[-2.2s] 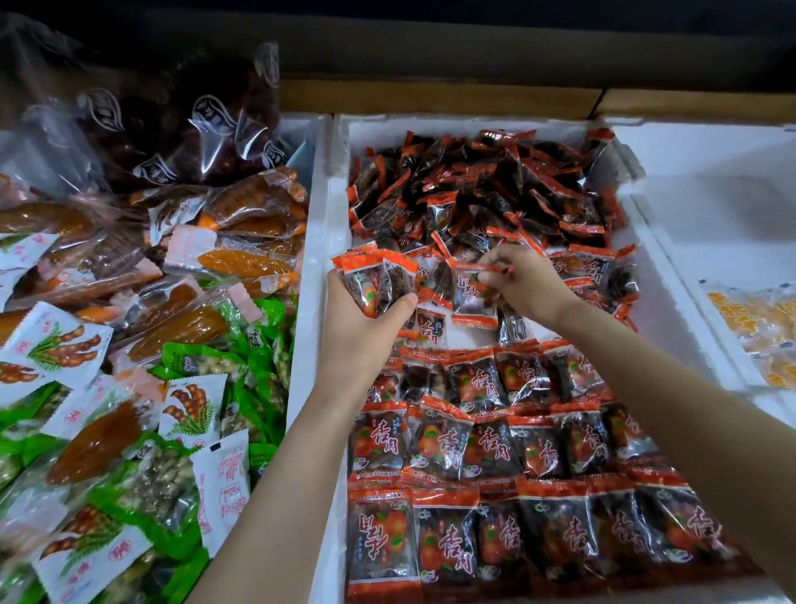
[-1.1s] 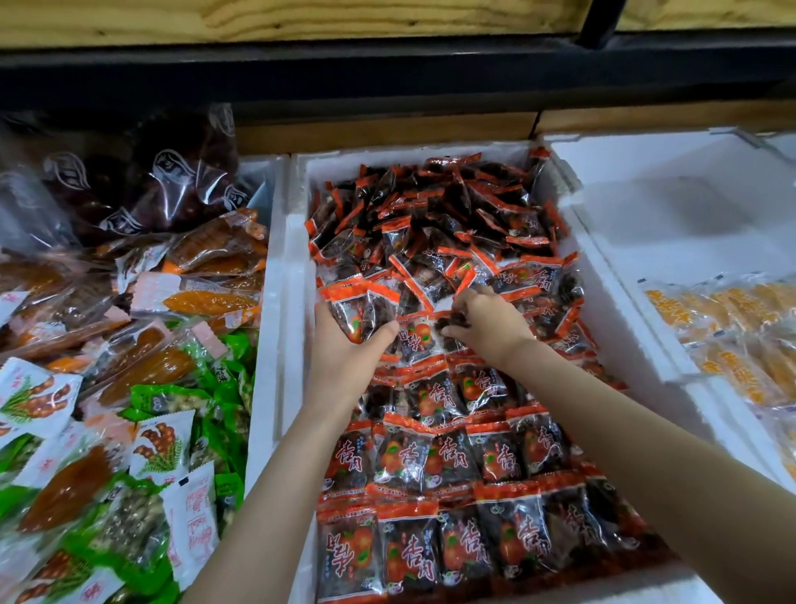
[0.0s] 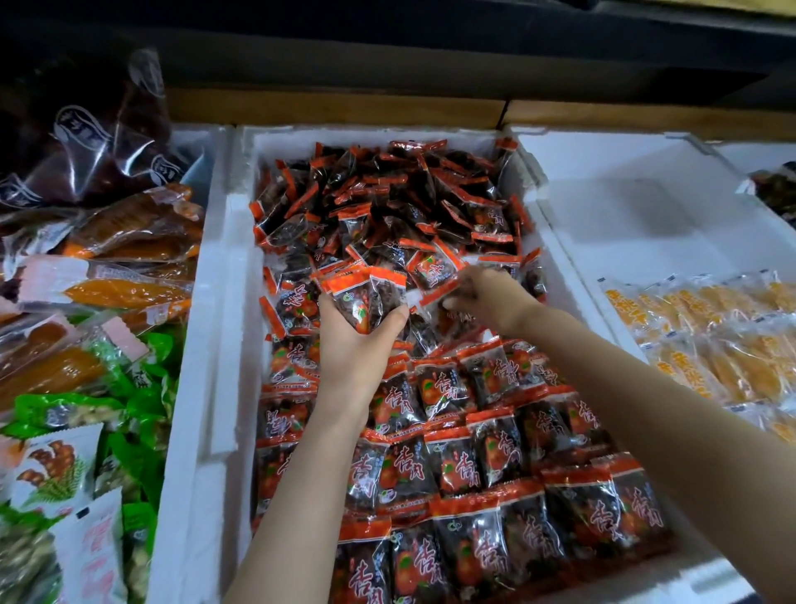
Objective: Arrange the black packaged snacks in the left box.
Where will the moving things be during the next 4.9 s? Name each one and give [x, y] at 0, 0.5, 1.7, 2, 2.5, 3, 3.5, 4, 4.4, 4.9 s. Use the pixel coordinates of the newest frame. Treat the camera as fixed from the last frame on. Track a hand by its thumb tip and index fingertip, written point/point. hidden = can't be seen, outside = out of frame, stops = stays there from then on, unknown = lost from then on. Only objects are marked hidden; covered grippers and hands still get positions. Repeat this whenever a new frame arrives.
bunch of black and orange snack packets: [363, 296] [372, 301] [395, 312] [396, 315] [406, 318] [385, 310] [405, 317] stops
black and orange snack packet: [448, 311] [441, 326] [449, 332] [449, 332] hidden hidden hidden hidden hidden hidden
black and orange snack packet: hidden [501, 276] [502, 286] [525, 266] [458, 318] [437, 313] [457, 325] stops
black and orange snack packet: hidden hidden hidden hidden hidden hidden hidden hidden [532, 291] [551, 301]
left hand: [410, 305]/[365, 279] [423, 303]/[366, 275] [452, 314]/[381, 282] [436, 314]/[393, 296] [481, 324]/[409, 299] [452, 313]/[377, 290] [472, 322]/[392, 293] [481, 330]/[398, 293] [478, 326]/[402, 291] [475, 324]/[393, 292]
right hand: [445, 300]/[456, 286] [442, 313]/[447, 293] [497, 308]/[503, 270] [527, 267]/[536, 238] [479, 317]/[481, 280] [513, 336]/[523, 282] [563, 401]/[557, 352] [552, 370]/[544, 341] [546, 343]/[526, 309] [557, 313]/[578, 283]

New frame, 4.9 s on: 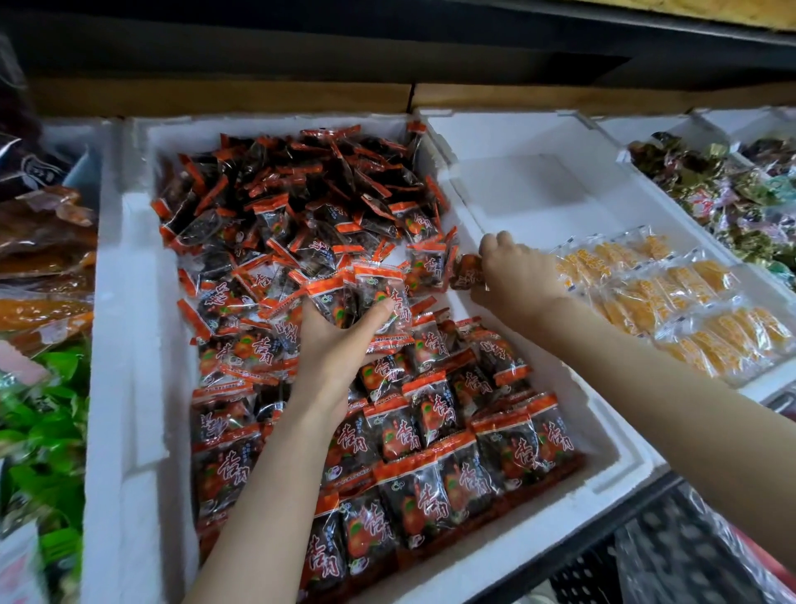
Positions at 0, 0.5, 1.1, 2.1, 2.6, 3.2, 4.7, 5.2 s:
bunch of black and orange snack packets: [332, 301] [340, 306] [352, 311] [334, 300] [384, 337] [373, 404] [260, 398] [260, 443]
black and orange snack packet: [383, 300] [389, 304] [404, 313] [380, 311] [428, 342] [452, 436] [389, 370] [380, 405]
black and orange snack packet: [468, 271] [458, 344] [450, 343] hidden hidden hidden hidden hidden
left hand: [395, 299]/[319, 280] [407, 301]/[329, 281] [425, 308]/[358, 296] [389, 299]/[366, 286] [427, 324]/[421, 320] [408, 384]/[369, 371] [309, 401]/[250, 357] [287, 436]/[255, 403]
right hand: [473, 282]/[488, 252] [445, 367]/[464, 335] [449, 344]/[451, 310] [429, 371]/[423, 359] [409, 357]/[420, 311] [418, 470]/[397, 451] [377, 379]/[396, 361] [397, 391]/[384, 365]

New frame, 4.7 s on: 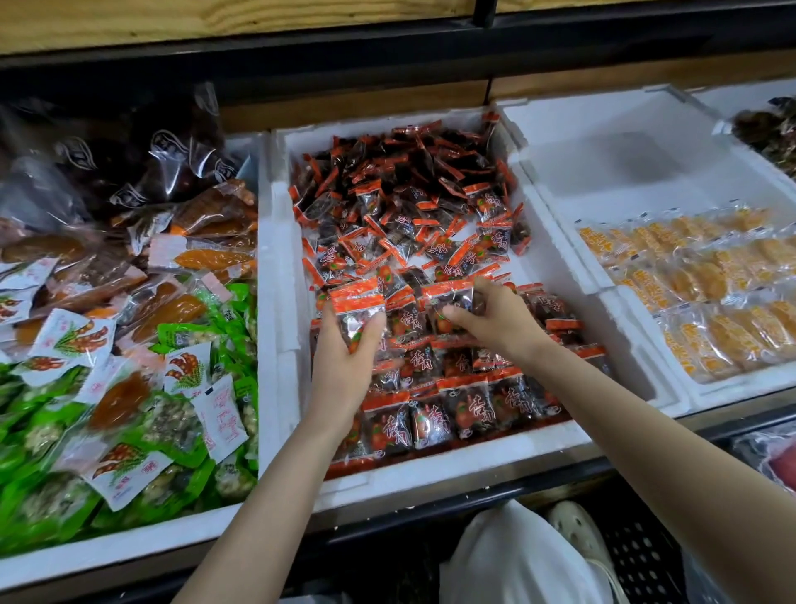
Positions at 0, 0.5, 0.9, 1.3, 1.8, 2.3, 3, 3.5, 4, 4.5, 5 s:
bunch of black and orange snack packets: [358, 311] [356, 347] [359, 370] [330, 371] [261, 392] [331, 426] [378, 362] [386, 359] [381, 364] stops
black and orange snack packet: [450, 306] [443, 341] hidden hidden hidden hidden hidden hidden hidden hidden hidden
black and orange snack packet: hidden hidden [396, 362] [376, 367] [370, 367] hidden hidden hidden hidden hidden hidden
stack of black and orange snack packets: hidden hidden hidden hidden hidden hidden hidden hidden [329, 262] [330, 263] [309, 240]
black and orange snack packet: hidden hidden hidden hidden hidden hidden hidden hidden [382, 275] [384, 234] [339, 244]
left hand: [390, 304]/[353, 285] [375, 333]/[354, 319] [384, 353]/[380, 349] [335, 359]/[340, 346] [254, 376]/[256, 392] [321, 434]/[306, 393] [366, 499]/[372, 469] [374, 369]/[373, 353] [363, 295]/[341, 277] [330, 256]/[326, 245] [324, 239]/[305, 226]
right hand: [440, 311]/[457, 302] [457, 330]/[449, 312] [390, 352]/[389, 351] [383, 360]/[381, 356] [349, 399]/[345, 390] [328, 399]/[319, 398] [391, 393]/[390, 386] [406, 338]/[396, 316] [382, 274]/[392, 270] [396, 227]/[402, 227] [356, 245]/[362, 234]

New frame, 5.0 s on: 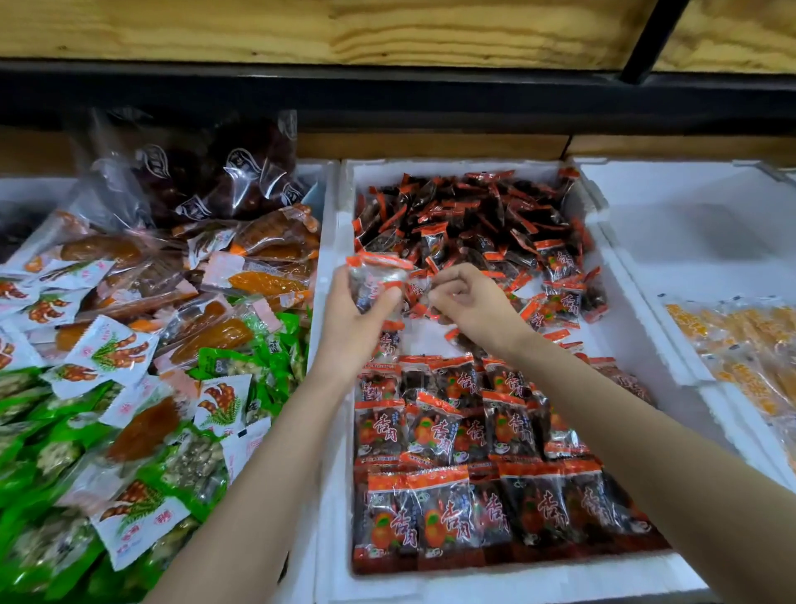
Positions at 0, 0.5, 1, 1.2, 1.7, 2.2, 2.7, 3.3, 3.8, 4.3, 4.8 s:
stack of black and orange snack packets: [378, 281] [335, 277] [336, 281] [338, 283] [342, 283] [337, 282] [334, 279] [338, 279] [370, 298] [358, 291] [354, 286]
black and orange snack packet: hidden [388, 286] [400, 264] [420, 322] [412, 321] [409, 341] stops
black and orange snack packet: hidden hidden [381, 303] [381, 303] [381, 303] [381, 303] [380, 296] [392, 247] [379, 292] [363, 286] [360, 282]
left hand: [395, 284]/[376, 266] [353, 273]/[338, 257] [352, 280]/[338, 265] [355, 281]/[340, 264] [358, 282]/[344, 264] [353, 279]/[339, 262] [352, 276]/[339, 257] [356, 274]/[344, 258] [402, 296]/[389, 281] [384, 295]/[368, 279] [379, 293]/[361, 274]
right hand: [426, 293]/[430, 280] [378, 307]/[405, 278] [403, 277]/[416, 282] [417, 318]/[433, 325] [412, 317]/[425, 307] [391, 303]/[402, 284] [383, 292]/[385, 285] [419, 239]/[423, 237] [412, 279]/[419, 270] [451, 344]/[452, 299] [428, 332]/[450, 302]

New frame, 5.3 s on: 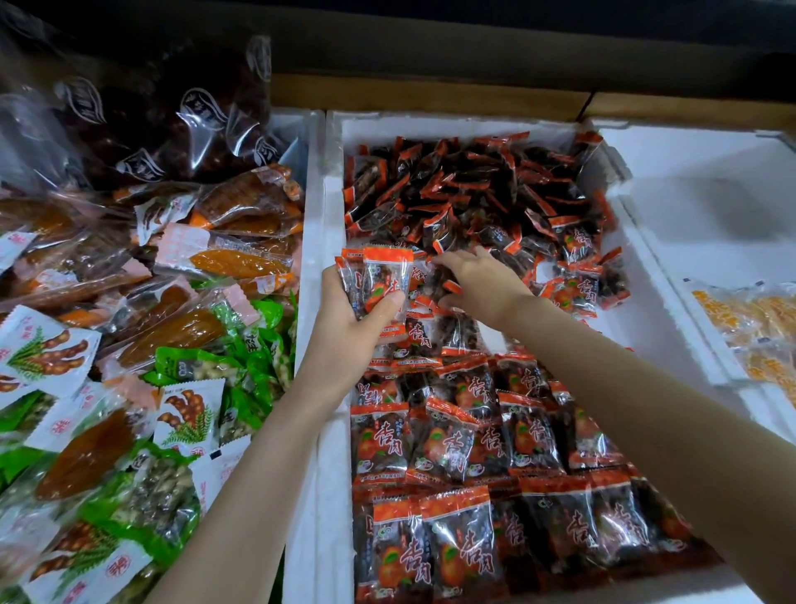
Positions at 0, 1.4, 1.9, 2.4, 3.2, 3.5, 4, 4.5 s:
stack of black and orange snack packets: [371, 281] [392, 297] [434, 306] [513, 295] [504, 298] [509, 298] [516, 304] [498, 291]
black and orange snack packet: [388, 281] [412, 298] [466, 306] [554, 296] [534, 299] [539, 297] [543, 305] hidden
black and orange snack packet: hidden hidden [526, 287] [602, 278] [591, 283] [582, 286] [609, 253] [541, 300]
left hand: [398, 289]/[377, 266] [419, 303]/[392, 272] [464, 311]/[441, 285] [574, 282]/[464, 257] [543, 301]/[488, 274] [544, 306]/[502, 283] [551, 309]/[483, 284] [541, 283]/[502, 278]
right hand: [440, 300]/[434, 255] [498, 328]/[490, 302] [515, 309]/[538, 266] [611, 267]/[631, 257] [632, 304]/[622, 270] [616, 288]/[616, 248] [624, 265]/[655, 224] [569, 318]/[565, 281]

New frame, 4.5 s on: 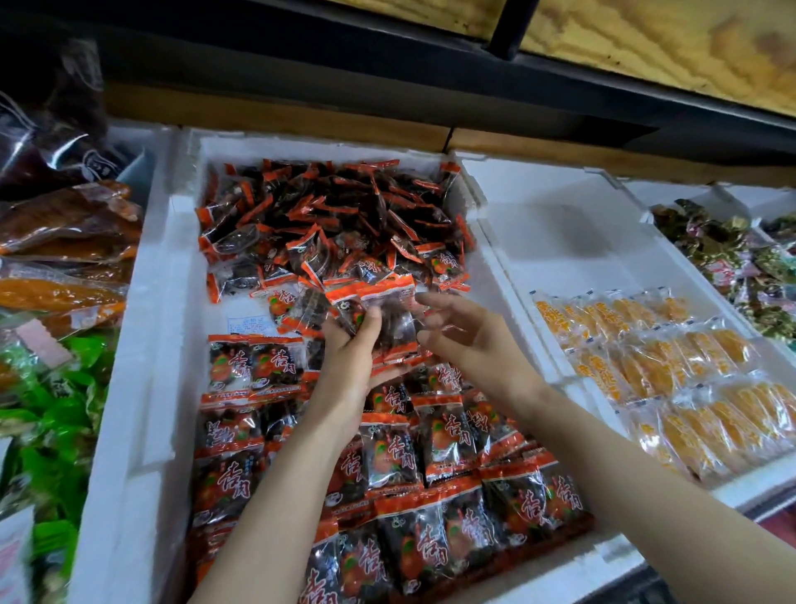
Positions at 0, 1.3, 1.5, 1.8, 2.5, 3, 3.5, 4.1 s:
stack of black and orange snack packets: [353, 311] [304, 296] [279, 288] [159, 301] outside outside outside [150, 548]
black and orange snack packet: [393, 319] [354, 307] [335, 297] [243, 311] [113, 488] [261, 448] [228, 477] hidden
black and orange snack packet: [443, 264] [445, 281] [404, 304] [296, 370] [226, 437] hidden hidden hidden
left hand: [388, 302]/[361, 298] [345, 299]/[315, 284] [325, 294]/[291, 273] [216, 319]/[169, 285] [83, 497]/[33, 455] [53, 581]/[19, 505] outside [220, 553]/[167, 494]
right hand: [417, 334]/[412, 299] [483, 271]/[471, 266] [437, 310]/[434, 304] [305, 385]/[301, 384] [219, 414]/[220, 416] [251, 472]/[279, 451] [239, 513]/[222, 441] [185, 547]/[185, 474]

